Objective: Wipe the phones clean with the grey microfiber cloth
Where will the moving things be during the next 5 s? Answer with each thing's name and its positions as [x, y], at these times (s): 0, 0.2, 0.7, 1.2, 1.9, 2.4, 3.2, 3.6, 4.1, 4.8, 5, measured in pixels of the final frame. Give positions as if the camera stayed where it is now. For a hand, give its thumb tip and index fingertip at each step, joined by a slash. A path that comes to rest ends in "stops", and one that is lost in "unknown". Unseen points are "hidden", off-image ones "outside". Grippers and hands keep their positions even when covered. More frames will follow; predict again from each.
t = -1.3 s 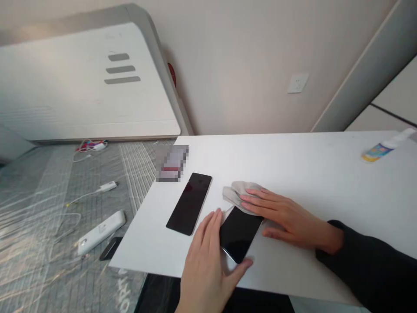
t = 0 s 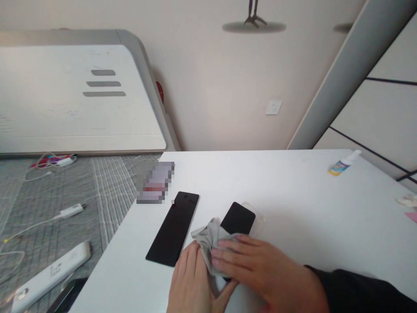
grey microfiber cloth: [212, 241] [217, 231] [229, 220] [230, 209] [218, 238] [222, 231] [278, 182] [286, 180] stops
black phone in clear case: [235, 228] [236, 226] [228, 251] [229, 242] [237, 222] [238, 222] [232, 236] [229, 245] [235, 243] [242, 242] [241, 241]
left hand: [233, 270]/[210, 242] [232, 269]/[210, 240] [233, 271]/[212, 241] [233, 268]/[211, 240] [233, 267]/[213, 241] [233, 266]/[210, 239] [229, 263]/[212, 236] [219, 269]/[209, 239] [228, 270]/[216, 237] [238, 272]/[225, 229] [233, 268]/[220, 224]
right hand: [241, 296]/[217, 249] [238, 298]/[217, 248] [235, 283]/[219, 243] [239, 293]/[222, 235] [241, 303]/[220, 250] [241, 302]/[219, 239] [274, 192]/[270, 173] [255, 245]/[241, 200] [258, 248]/[240, 208] [254, 248]/[243, 194] [255, 248]/[243, 197]

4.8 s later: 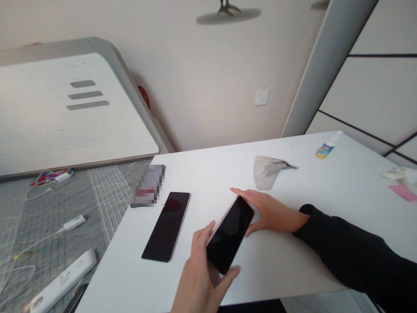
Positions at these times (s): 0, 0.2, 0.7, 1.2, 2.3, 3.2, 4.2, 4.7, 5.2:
grey microfiber cloth: [269, 170] [269, 170] [269, 170] [269, 170] [219, 242] [224, 215] [213, 239] [213, 226] [226, 200]
black phone in clear case: [230, 234] [229, 233] [231, 233] [229, 232] [229, 225] [223, 237] [230, 218] [227, 224] [225, 230]
left hand: [227, 262]/[212, 224] [222, 259]/[207, 220] [213, 246]/[219, 228] [229, 254]/[215, 223] [236, 259]/[203, 218] [230, 258]/[202, 216] [232, 258]/[201, 217] stops
right hand: [243, 238]/[229, 189] [243, 238]/[229, 191] [243, 238]/[229, 191] [244, 226]/[234, 193] [243, 304]/[217, 237] [245, 226]/[226, 226] [228, 232]/[216, 233] [224, 233]/[215, 233] [233, 217]/[221, 220]

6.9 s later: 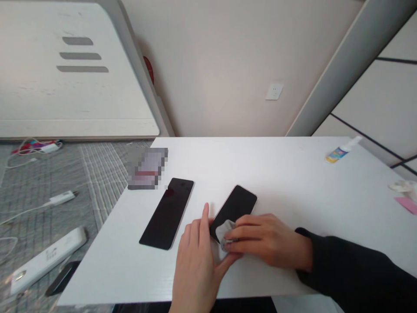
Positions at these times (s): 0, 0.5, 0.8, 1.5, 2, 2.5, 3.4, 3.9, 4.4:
grey microfiber cloth: [225, 233] [231, 225] [233, 221] [227, 230] [239, 217] [231, 218] [273, 170] [269, 168] [269, 168]
black phone in clear case: [233, 211] [234, 212] [231, 214] [232, 213] [229, 217] [229, 217] [221, 214] [210, 214] [202, 208]
phone with white back: [167, 213] [167, 213] [167, 213] [167, 213] [167, 213] [167, 213] [169, 214] [163, 220] [226, 243]
left hand: [233, 246]/[207, 205] [238, 250]/[209, 205] [239, 249]/[209, 204] [239, 252]/[208, 204] [237, 250]/[209, 205] [235, 248]/[209, 204] [176, 237]/[142, 214] [167, 234]/[136, 206] [216, 261]/[245, 254]
right hand: [245, 223]/[232, 226] [242, 231]/[237, 238] [238, 225]/[229, 215] [231, 227]/[236, 227] [241, 214]/[242, 214] [234, 217]/[236, 220] [266, 169]/[262, 169] [227, 214]/[216, 191] [262, 230]/[239, 178]

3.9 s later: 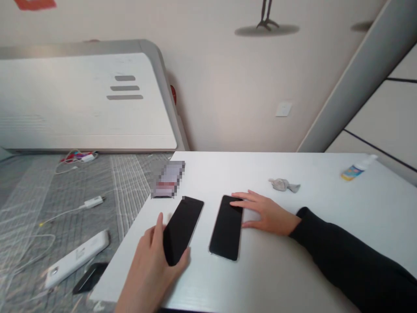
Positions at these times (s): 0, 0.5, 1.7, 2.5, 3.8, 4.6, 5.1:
grey microfiber cloth: [283, 185] [283, 185] [283, 182] [270, 208] [257, 221] [255, 256] [262, 222]
black phone in clear case: [227, 227] [219, 219] stops
phone with white back: [182, 229] [247, 259] [268, 240] [264, 238] [263, 238] [265, 230] [262, 236]
left hand: [186, 242]/[162, 213] [236, 270]/[262, 270] [267, 274]/[248, 234] [264, 266]/[244, 228] [265, 265]/[243, 227] stops
right hand: [243, 228]/[232, 205] [279, 245]/[255, 193] [288, 180]/[284, 174] [268, 211]/[260, 204] [264, 226]/[259, 223] [271, 240]/[255, 234] [275, 224]/[261, 221]

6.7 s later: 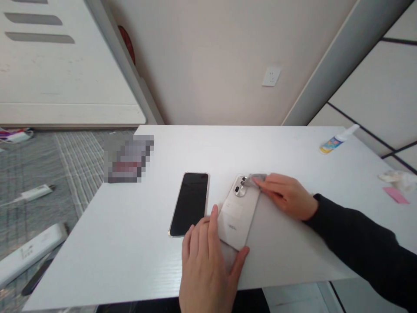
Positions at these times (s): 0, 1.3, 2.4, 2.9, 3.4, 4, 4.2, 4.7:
grey microfiber cloth: [255, 181] [236, 200] [250, 178] [258, 176] [232, 252] [261, 186] [236, 244] [252, 189]
phone with white back: [238, 212] [237, 213] [235, 216] [243, 217] [247, 210] [243, 219] [250, 211] [241, 219]
left hand: [236, 240]/[215, 209] [237, 241]/[212, 208] [224, 244]/[219, 221] [227, 247]/[232, 228] [228, 252]/[237, 239] [222, 250]/[231, 228] [226, 252]/[236, 237] [224, 248]/[234, 228]
right hand: [263, 197]/[248, 191] [248, 208]/[232, 204] [261, 188]/[249, 171] [265, 196]/[249, 182] [256, 237]/[237, 224] [269, 198]/[250, 187] [259, 233]/[239, 217] [263, 207]/[243, 192]

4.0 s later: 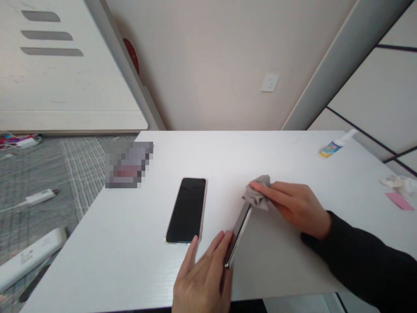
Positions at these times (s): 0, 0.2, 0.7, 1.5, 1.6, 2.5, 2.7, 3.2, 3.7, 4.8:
grey microfiber cloth: [257, 193] [230, 253] [248, 196] [219, 276] [220, 277] [233, 245] [220, 276] [252, 200] [243, 212] [234, 229]
phone with white back: [240, 227] [247, 218] [238, 227] [248, 215] [249, 214] [246, 220] [246, 213] [243, 230] [240, 229] [239, 235]
left hand: [218, 259]/[227, 236] [222, 261]/[232, 245] [220, 257]/[230, 236] [224, 266]/[232, 259] [224, 266]/[232, 260] [222, 259]/[231, 245] [230, 265]/[234, 256] [220, 260]/[231, 237] [221, 258]/[231, 237] [224, 255]/[231, 238]
right hand: [265, 206]/[247, 194] [254, 242]/[234, 225] [259, 215]/[239, 199] [227, 306]/[216, 269] [228, 303]/[217, 268] [236, 304]/[231, 237] outside/[219, 265] [256, 235]/[251, 198] [242, 256]/[238, 215] [244, 234]/[230, 229]

